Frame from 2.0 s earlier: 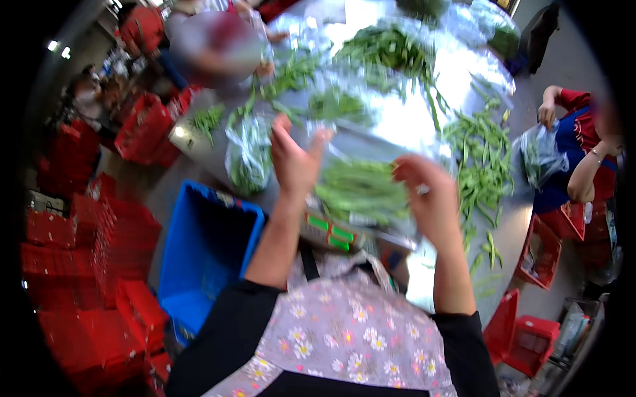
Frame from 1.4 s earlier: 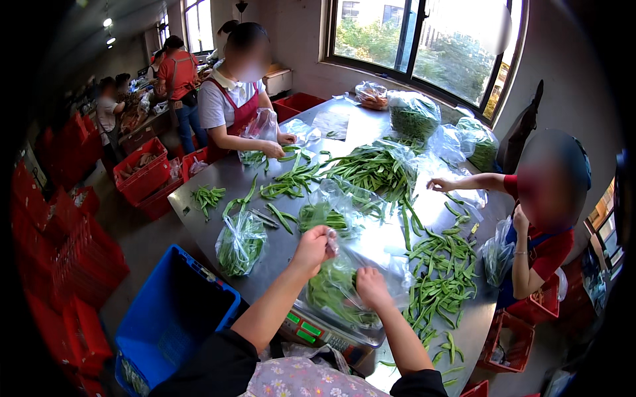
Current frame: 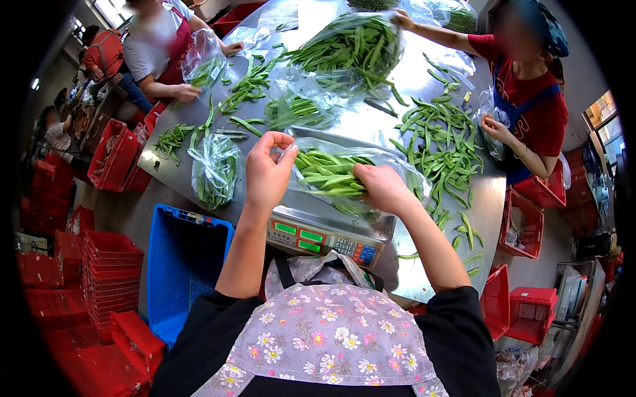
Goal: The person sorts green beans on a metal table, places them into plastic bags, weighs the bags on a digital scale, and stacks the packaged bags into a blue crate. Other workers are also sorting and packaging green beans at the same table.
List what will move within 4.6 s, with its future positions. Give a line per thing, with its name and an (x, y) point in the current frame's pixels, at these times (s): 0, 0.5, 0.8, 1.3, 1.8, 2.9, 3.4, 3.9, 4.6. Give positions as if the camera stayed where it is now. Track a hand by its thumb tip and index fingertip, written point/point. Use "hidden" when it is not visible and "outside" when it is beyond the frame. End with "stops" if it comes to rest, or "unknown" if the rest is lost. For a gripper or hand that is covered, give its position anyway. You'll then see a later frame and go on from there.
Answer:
clear plastic bag of green beans: (343, 179) (341, 176) (341, 175) (341, 175) (341, 175) (341, 175) (341, 175) (331, 177) (330, 178)
large handful of green beans: (333, 174) (474, 153) (521, 212) (427, 240) (425, 236) (425, 236) (425, 236) hidden hidden
left hand: (295, 149)/(292, 144) (293, 145)/(270, 129) (241, 144)/(230, 139) (251, 152)/(242, 145) (286, 141)/(260, 127) (218, 159)/(225, 155) (223, 160)/(231, 156) (263, 168)/(263, 160) (273, 164)/(272, 155)
right hand: (369, 191)/(361, 174) (474, 148)/(475, 141) (530, 206)/(522, 201) (426, 233)/(430, 236) (482, 201)/(478, 198) (489, 175)/(485, 174) (483, 193)/(479, 192) (344, 193)/(349, 187) (340, 156)/(340, 158)

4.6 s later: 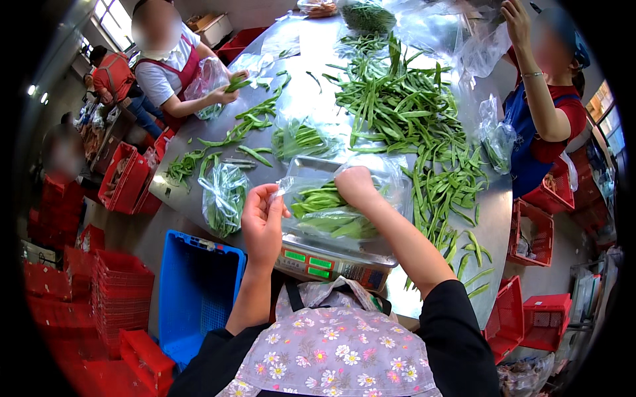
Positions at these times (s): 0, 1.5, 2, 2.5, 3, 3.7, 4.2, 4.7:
small bunch of green beans: hidden hidden hidden (443, 256) (445, 252) (424, 258) (419, 257) (473, 225)
left hand: (279, 198)/(278, 189) (281, 211)/(280, 198) (260, 203)/(261, 193) (248, 192)/(245, 181) (244, 195)/(243, 185) (276, 204)/(255, 188) (264, 202)/(254, 189) (271, 199)/(255, 186)
right hand: (345, 184)/(345, 186) (365, 205)/(364, 201) (385, 201)/(386, 199) (454, 252)/(453, 251) (436, 268)/(446, 265) (415, 272)/(422, 276) (419, 262)/(417, 262) (446, 240)/(451, 227)

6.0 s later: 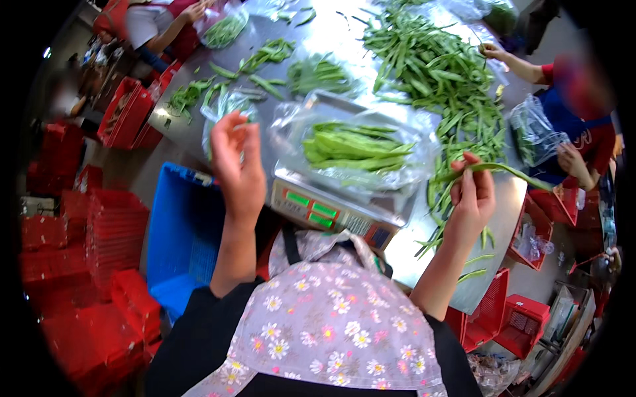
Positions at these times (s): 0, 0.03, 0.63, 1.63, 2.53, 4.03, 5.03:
clear plastic bag of green beans: (356, 149) (356, 149) (355, 149) (350, 175) (354, 170) (371, 177) (267, 141)
clear plastic bag of flat green beans: (320, 76) (320, 76) (320, 76) (320, 76) (320, 76) (320, 76) (337, 83)
left hand: (249, 132)/(241, 117) (246, 133)/(239, 119) (298, 141)/(267, 119) (359, 180)/(365, 156) (329, 176)/(335, 186) (362, 173)/(363, 144) (329, 62)/(323, 43)
right hand: (468, 173)/(466, 160) (470, 177)/(469, 164) (417, 164)/(443, 148) (366, 173)/(375, 129) (382, 130)/(396, 106) (455, 209)/(455, 205) (451, 218)/(452, 213)

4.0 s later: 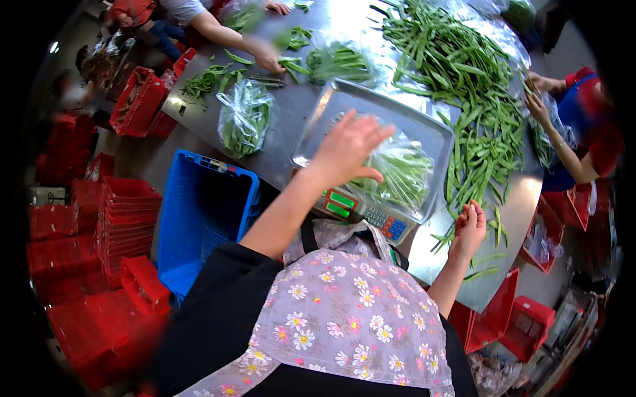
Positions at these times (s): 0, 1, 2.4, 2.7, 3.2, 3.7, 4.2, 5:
clear plastic bag of green beans: (393, 169) (288, 124) stops
clear plastic bag of flat green beans: (340, 65) (360, 71) (390, 155) (390, 155) (396, 156) (386, 145) (399, 146) (399, 146)
small bunch of green beans: hidden hidden hidden hidden hidden (476, 202) (477, 216) (491, 221)
left hand: (384, 165)/(386, 134) (351, 50)/(345, 31) (300, 93)/(296, 71) (261, 97)/(258, 79) (360, 152)/(375, 110) (349, 138)/(344, 105) (355, 149)/(354, 131) (362, 163)/(365, 146)
right hand: (473, 206)/(474, 202) (468, 216)/(470, 211) (474, 217)/(475, 211) (478, 197)/(479, 190) (431, 162)/(444, 156) (480, 192)/(483, 195) (481, 209)/(486, 212) (486, 220)/(482, 224)

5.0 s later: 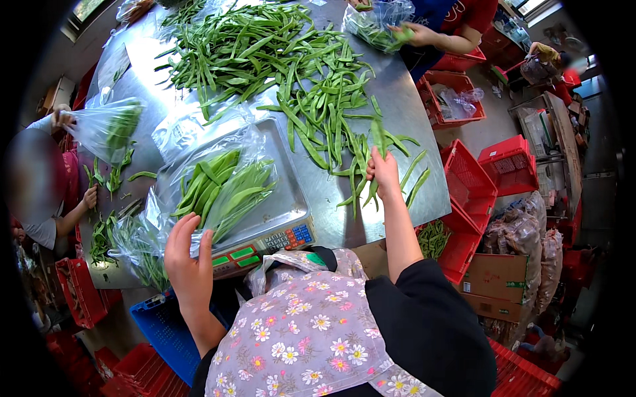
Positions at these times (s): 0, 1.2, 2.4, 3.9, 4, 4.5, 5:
clear plastic bag of flat green beans: (224, 189) (205, 203) (197, 213) stops
small bunch of green beans: (378, 144) (193, 147) hidden hidden hidden hidden hidden
few flat green beans: hidden hidden hidden (234, 141) (265, 128) (364, 157) (355, 166)
left hand: (206, 234)/(197, 220) (150, 231)/(148, 226) (127, 264)/(112, 261) (140, 270)/(132, 266) (137, 271)/(128, 268) unknown
right hand: (373, 148)/(372, 154) (195, 178)/(183, 172) (340, 153)/(336, 151) (219, 146)/(212, 144) (274, 96)/(260, 88) (358, 158)/(356, 159) (361, 149)/(362, 143)

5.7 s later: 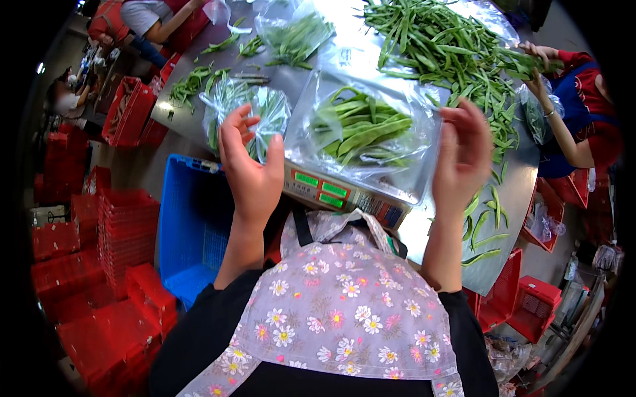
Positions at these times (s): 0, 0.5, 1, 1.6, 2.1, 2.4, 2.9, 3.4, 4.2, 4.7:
clear plastic bag of flat green beans: (363, 127) (363, 127) (362, 133) (353, 121) (365, 127) (387, 123) (382, 148) (366, 140) (370, 143) (383, 142)
left hand: (273, 139)/(250, 108) (248, 119)/(231, 101) (307, 154)/(300, 149) (299, 109)/(294, 94) (292, 105)/(280, 85) (309, 79)/(299, 45) (385, 113)/(388, 104) (344, 90)/(344, 89) (358, 93)/(350, 90) (322, 105)/(334, 95)
right hand: (444, 126)/(463, 101) (497, 139)/(506, 129) (428, 138)/(437, 127) (368, 125)/(374, 120) (451, 107)/(468, 93) (476, 114)/(476, 87) (427, 108)/(436, 77) (410, 104)/(418, 78) (431, 112)/(445, 88) (462, 119)/(465, 100)

